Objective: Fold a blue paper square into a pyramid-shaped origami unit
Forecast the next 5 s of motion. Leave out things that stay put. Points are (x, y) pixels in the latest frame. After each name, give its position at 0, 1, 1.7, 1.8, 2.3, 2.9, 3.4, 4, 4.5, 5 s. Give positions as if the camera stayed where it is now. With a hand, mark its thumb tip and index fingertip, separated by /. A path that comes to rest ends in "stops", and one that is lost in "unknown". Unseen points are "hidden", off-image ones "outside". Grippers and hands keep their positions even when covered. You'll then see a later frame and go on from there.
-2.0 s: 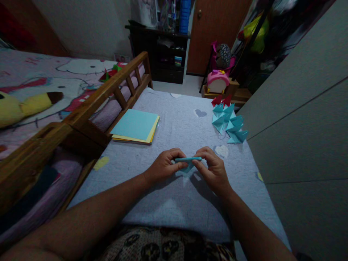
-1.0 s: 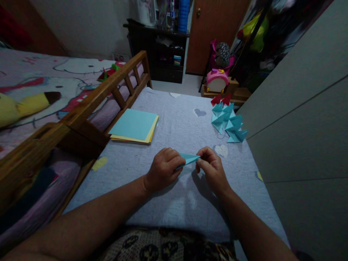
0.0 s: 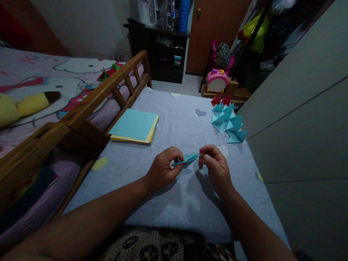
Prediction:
light blue folded origami paper: (187, 159) (190, 171) (190, 161) (190, 160) (192, 166) (185, 152) (179, 166) (179, 159) stops
left hand: (183, 162)/(183, 164) (192, 176)/(189, 178) (191, 170)/(189, 170) (192, 172)/(190, 172) (192, 175)/(186, 178) (180, 149)/(178, 144) (183, 153)/(185, 149) (181, 146)/(181, 147) (176, 153)/(182, 152) (175, 158)/(178, 156)
right hand: (203, 156)/(201, 152) (194, 159)/(197, 169) (191, 159)/(190, 164) (190, 161)/(190, 163) (198, 155)/(201, 161) (207, 149)/(202, 148) (192, 165)/(182, 159) (188, 161)/(181, 156) (187, 159)/(183, 157) (188, 160)/(184, 156)

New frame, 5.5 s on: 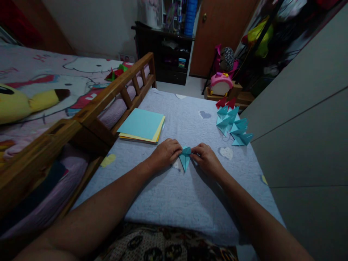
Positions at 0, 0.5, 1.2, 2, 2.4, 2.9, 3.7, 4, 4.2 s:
left hand: (182, 153)/(182, 155) (180, 150)/(179, 150) (182, 155)/(184, 155) (177, 155)/(180, 156) (183, 153)/(186, 152) (186, 148)/(186, 143) (179, 154)/(181, 150) (179, 148)/(178, 153) (178, 148)/(176, 150)

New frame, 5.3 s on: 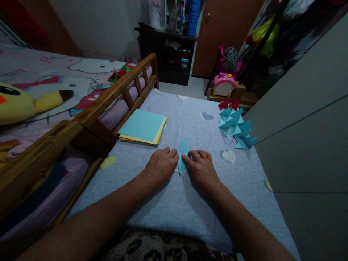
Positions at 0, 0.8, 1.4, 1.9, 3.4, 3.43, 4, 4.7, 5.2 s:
light blue folded origami paper: (183, 155) (183, 154) (185, 153) (186, 156) (191, 153) (192, 153) (191, 154) (191, 158) (190, 157)
left hand: (174, 161)/(176, 161) (177, 152)/(175, 149) (182, 151)/(181, 151) (185, 154)/(184, 154) (188, 159)/(188, 157) (188, 160)/(188, 157) (185, 159)/(187, 159) (183, 160)/(188, 162) (189, 161)/(184, 154)
right hand: (188, 164)/(181, 157) (193, 157)/(191, 153) (190, 156)/(191, 157) (190, 159)/(191, 158) (192, 160)/(190, 161) (192, 160)/(190, 161) (194, 160)/(189, 158) (197, 162)/(192, 155) (192, 160)/(192, 153)

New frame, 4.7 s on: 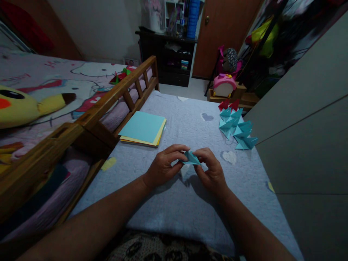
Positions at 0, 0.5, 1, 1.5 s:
light blue folded origami paper: (191, 159) (190, 158) (190, 165) (191, 171)
left hand: (182, 161)/(188, 163) (189, 162)/(184, 156) (193, 161)/(188, 164) (195, 168)/(191, 170)
right hand: (197, 163)/(192, 156) (192, 161)/(192, 154) (191, 159)/(191, 162) (189, 158)/(192, 163)

